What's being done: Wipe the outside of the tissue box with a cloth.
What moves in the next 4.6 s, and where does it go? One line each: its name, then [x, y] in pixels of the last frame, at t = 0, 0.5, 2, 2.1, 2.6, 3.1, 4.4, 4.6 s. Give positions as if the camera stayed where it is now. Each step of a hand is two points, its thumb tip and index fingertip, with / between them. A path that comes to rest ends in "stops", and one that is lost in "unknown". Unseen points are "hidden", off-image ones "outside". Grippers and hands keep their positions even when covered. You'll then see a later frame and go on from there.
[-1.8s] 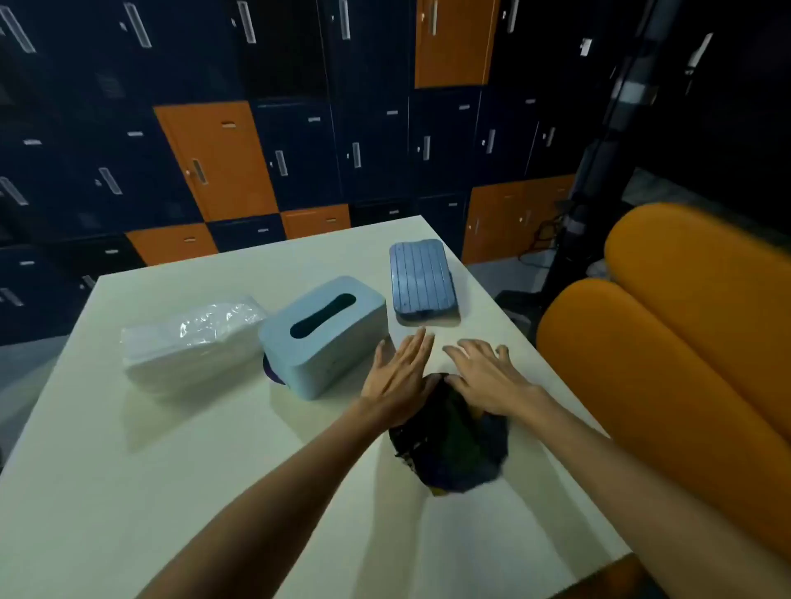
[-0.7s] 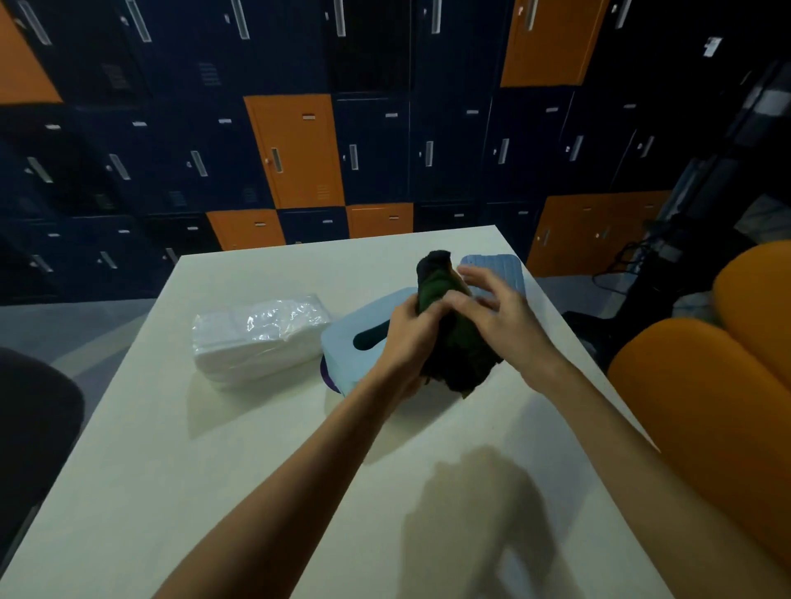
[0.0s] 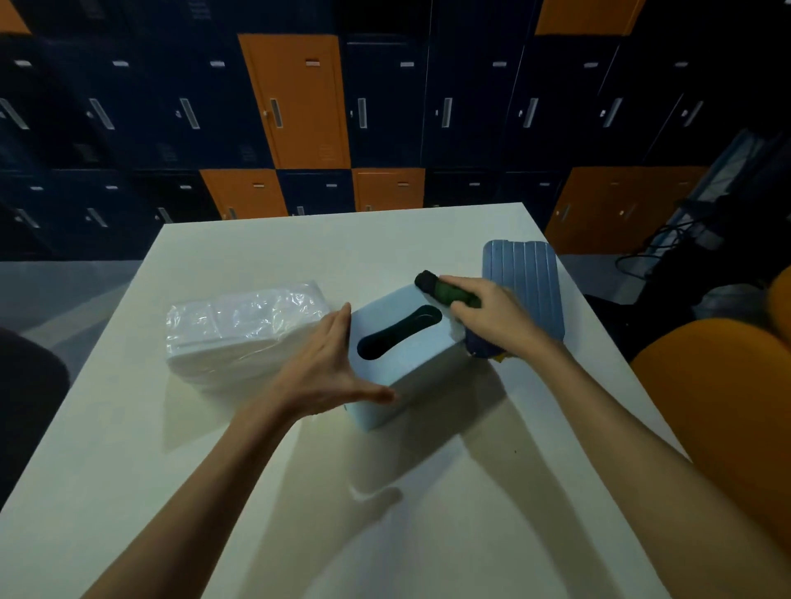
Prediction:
dark multicolored cloth: [467, 311] [475, 325] [422, 383] [476, 366] [426, 295] [435, 283] [364, 356] [419, 312]
left hand: [402, 395]/[352, 310] [396, 393]/[362, 306] [395, 397]/[356, 309] [394, 396]/[354, 307] [397, 393]/[355, 318] [395, 393]/[349, 314] [374, 392]/[342, 334] [397, 394]/[338, 330]
right hand: [451, 301]/[440, 273] [459, 307]/[454, 289] [419, 392]/[411, 365] [463, 359]/[457, 342] [404, 279]/[416, 262] [413, 276]/[420, 272] [347, 375]/[325, 353] [403, 324]/[395, 298]

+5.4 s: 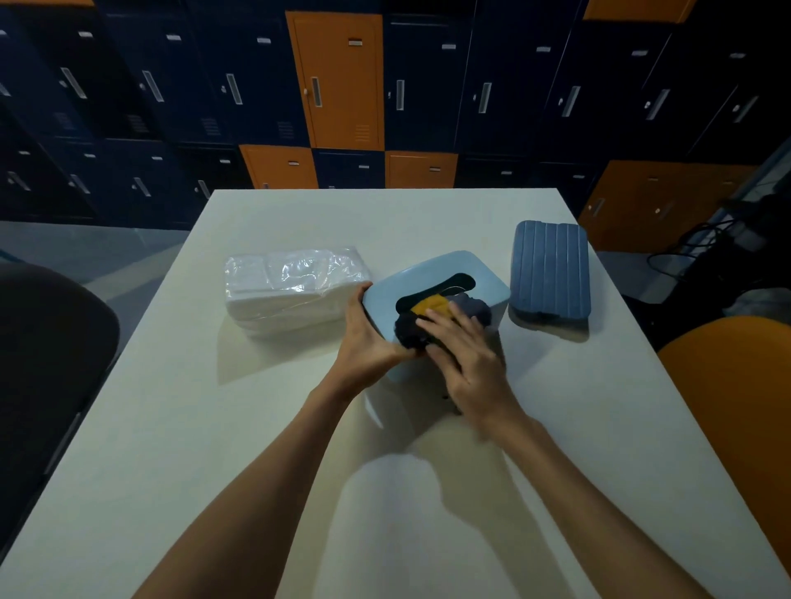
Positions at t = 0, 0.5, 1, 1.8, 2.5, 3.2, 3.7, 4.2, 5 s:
dark multicolored cloth: [441, 320] [456, 271] [411, 281] [405, 289] [416, 318] [344, 315] [313, 374] [357, 340] [389, 368]
light blue tissue box: [435, 309] [428, 313] [439, 304] [444, 307] [436, 320] [429, 337] [428, 326] [432, 319] [440, 316]
left hand: [429, 348]/[380, 292] [430, 346]/[376, 290] [427, 348]/[379, 290] [431, 344]/[388, 287] [438, 357]/[378, 298] [306, 239]/[359, 252] [316, 337]/[324, 349] [352, 305]/[354, 312] [386, 333]/[398, 336]
right hand: [428, 343]/[419, 319] [449, 246]/[441, 241] [374, 277]/[372, 259] [387, 296]/[375, 275] [398, 318]/[384, 304] [324, 251]/[313, 274] [398, 290]/[391, 274] [396, 289]/[384, 274] [399, 283]/[389, 272]

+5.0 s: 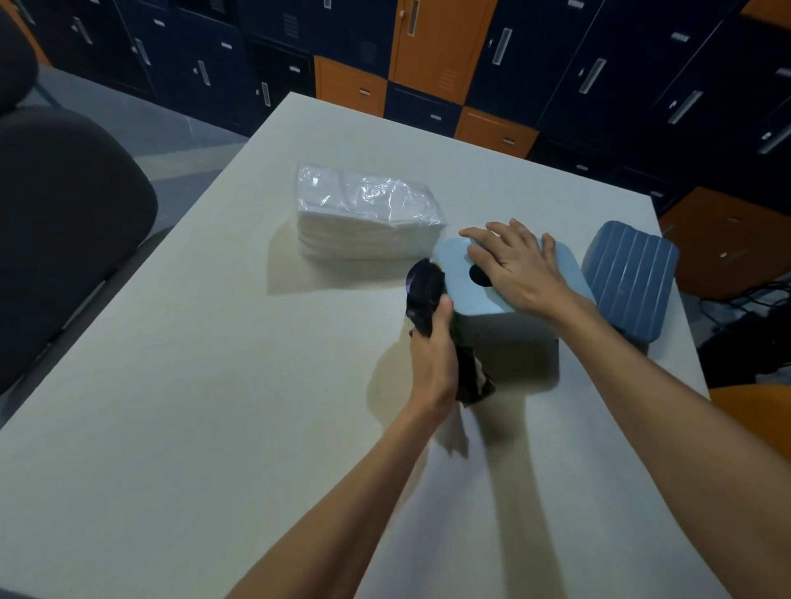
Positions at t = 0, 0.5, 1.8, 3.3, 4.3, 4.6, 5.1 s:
dark multicolored cloth: [441, 331] [433, 284] [450, 281] [440, 302] [457, 330] [463, 339] [465, 315]
light blue tissue box: [509, 294] [515, 288] [527, 307] [511, 327] [512, 326] [513, 324] [519, 324]
left hand: [454, 294]/[457, 302] [445, 238]/[470, 255] [472, 247]/[485, 250] [448, 262]/[457, 280] [457, 283]/[477, 299] [468, 302]/[481, 317] [481, 275]/[484, 279]
right hand: [476, 246]/[465, 232] [481, 245]/[471, 233] [494, 248]/[494, 236] [498, 256]/[498, 233] stops

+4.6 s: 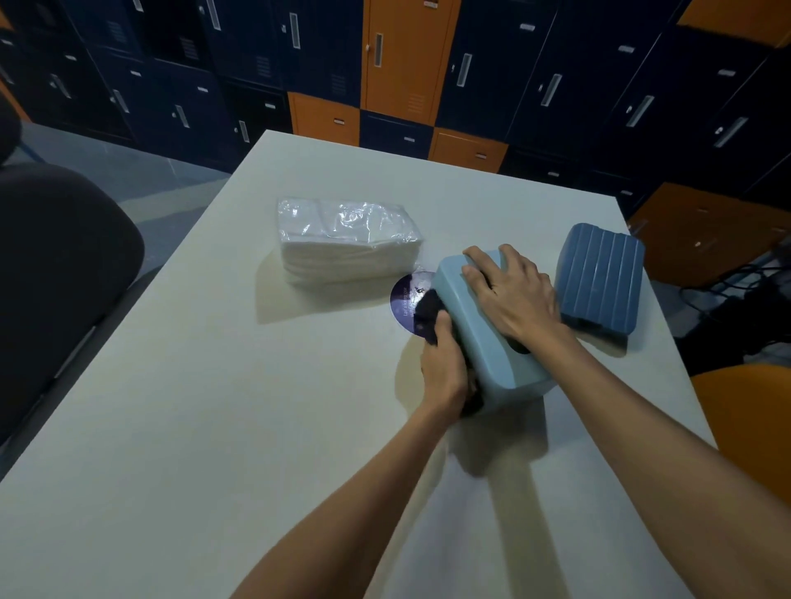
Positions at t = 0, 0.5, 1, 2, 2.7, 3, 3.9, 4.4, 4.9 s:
dark multicolored cloth: [447, 348] [447, 326] [451, 319] [447, 299] [457, 338] [398, 357] [453, 367] [460, 350] [456, 347]
light blue tissue box: [493, 330] [499, 329] [503, 331] [499, 335] [500, 327] [498, 333] [504, 317] stops
left hand: [448, 313]/[464, 326] [457, 286]/[461, 289] [478, 286]/[458, 267] [454, 258]/[463, 271] [462, 291]/[470, 294] [380, 313]/[409, 333] [457, 319]/[466, 322] [477, 321]/[470, 302] [459, 302]/[473, 316]
right hand: [471, 267]/[469, 252] [472, 266]/[470, 249] [471, 267]/[471, 250] [477, 265]/[471, 246] [482, 263]/[477, 245] [479, 258]/[476, 233] [491, 258]/[496, 236] stops

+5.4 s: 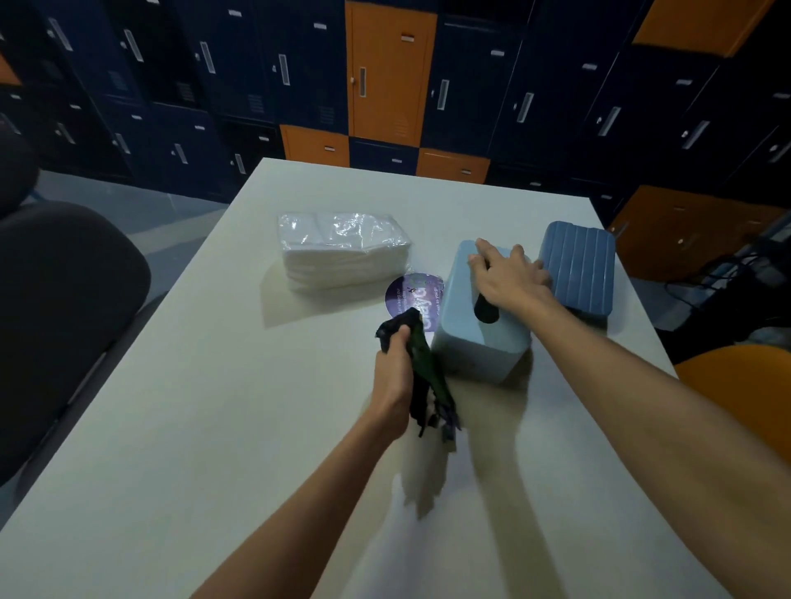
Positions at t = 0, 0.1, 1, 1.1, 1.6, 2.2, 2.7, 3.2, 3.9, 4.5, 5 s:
dark multicolored cloth: [420, 371] [410, 364] [361, 354] [354, 352] [396, 340] [407, 347] [406, 339] [403, 334] [409, 366] [406, 360] [411, 353]
light blue tissue box: [484, 312] [482, 313] [464, 314] [462, 312] [467, 307] [471, 305] stops
left hand: [405, 329]/[423, 341] [391, 323]/[413, 339] [338, 314]/[361, 325] [332, 312]/[354, 324] [391, 298]/[404, 312] [395, 302]/[412, 305] [398, 291]/[419, 298] [402, 285]/[419, 289] [416, 330]/[423, 320] [411, 312]/[419, 311] [426, 320]/[420, 307]
right hand: [477, 255]/[488, 242] [476, 254]/[494, 238] [440, 276]/[436, 258] [438, 273]/[440, 257] [434, 268]/[428, 263] [438, 265]/[435, 261] [442, 264]/[440, 258] stops

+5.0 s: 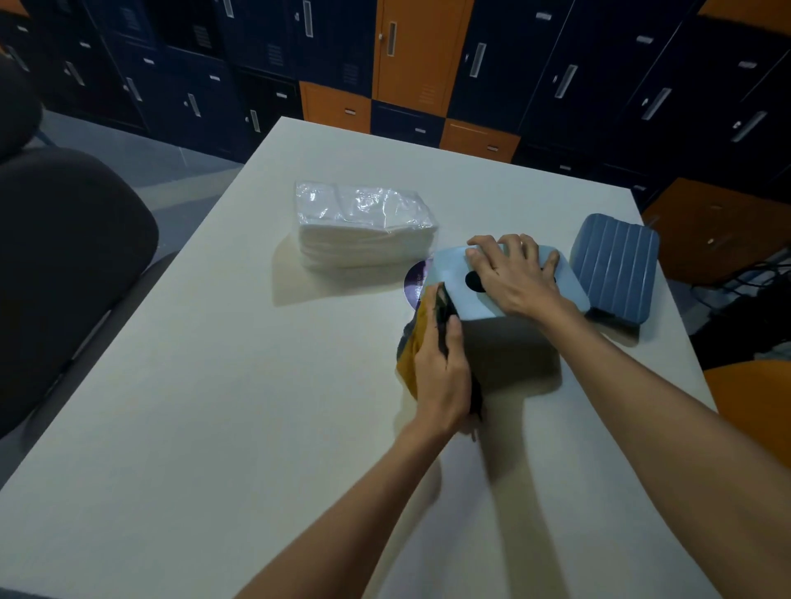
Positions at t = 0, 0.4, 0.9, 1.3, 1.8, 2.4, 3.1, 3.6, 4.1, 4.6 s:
dark multicolored cloth: [431, 348] [381, 346] [388, 343] [434, 331] [437, 330] [429, 318] [424, 296] [417, 297] [428, 316] [427, 328]
light blue tissue box: [503, 298] [497, 299] [488, 307] [487, 309] [496, 306] [497, 307] [500, 307] [493, 305] stops
left hand: [452, 316]/[443, 299] [351, 296]/[395, 318] [364, 293]/[389, 315] [415, 276]/[425, 284] [427, 284]/[438, 292] [420, 268]/[434, 283] [433, 250]/[440, 252] [420, 255]/[431, 271] [428, 279]/[440, 288] [440, 282]/[450, 292]
right hand: [476, 253]/[473, 244] [472, 236]/[486, 227] [471, 237]/[490, 218] [472, 242]/[474, 219] [475, 241]/[481, 218] [475, 240]/[482, 219] [477, 237]/[484, 217] [484, 237]/[490, 218] [488, 236]/[496, 219] [492, 236]/[501, 219]

